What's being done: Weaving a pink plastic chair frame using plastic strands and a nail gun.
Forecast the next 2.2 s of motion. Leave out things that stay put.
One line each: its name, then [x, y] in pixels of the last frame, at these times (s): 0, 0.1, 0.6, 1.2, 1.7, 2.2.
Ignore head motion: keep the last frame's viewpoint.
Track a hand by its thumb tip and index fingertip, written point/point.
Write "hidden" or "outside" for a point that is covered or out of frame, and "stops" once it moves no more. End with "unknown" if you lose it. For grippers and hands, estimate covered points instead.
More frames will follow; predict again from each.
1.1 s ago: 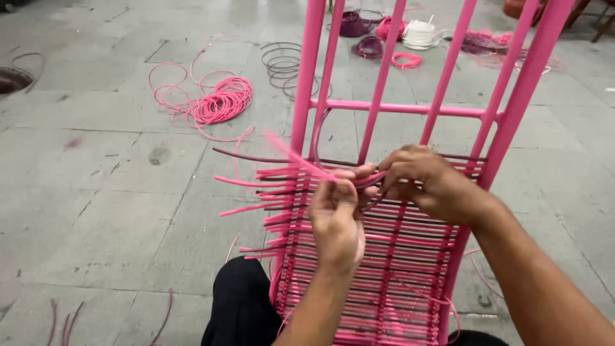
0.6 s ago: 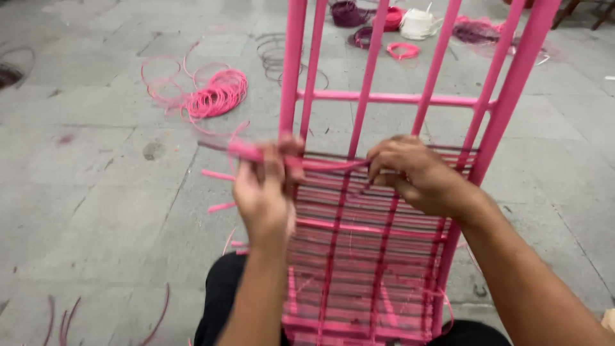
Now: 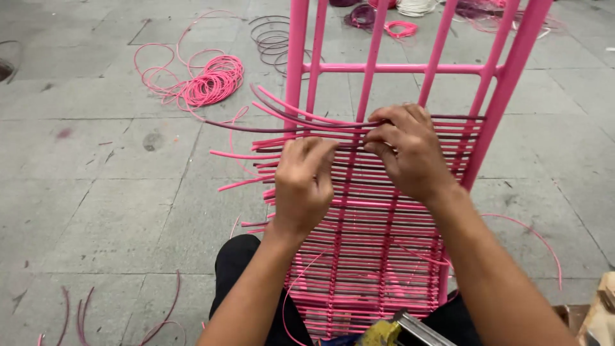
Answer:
bunch of pink and purple plastic strands: [332, 124] [334, 125] [333, 122] [337, 112] stops
single pink plastic strand: [346, 144] [352, 143] [350, 132] [355, 131] stops
left hand: [329, 156]/[333, 143] [337, 159]/[344, 141] [346, 156]/[356, 132] [351, 132]/[348, 127] [337, 129]/[350, 121] [346, 127]/[347, 128]
right hand: [369, 146]/[372, 140] [365, 146]/[371, 142] [364, 138]/[371, 135] [363, 133]/[370, 134] [368, 128]/[375, 121] [362, 127]/[370, 126]

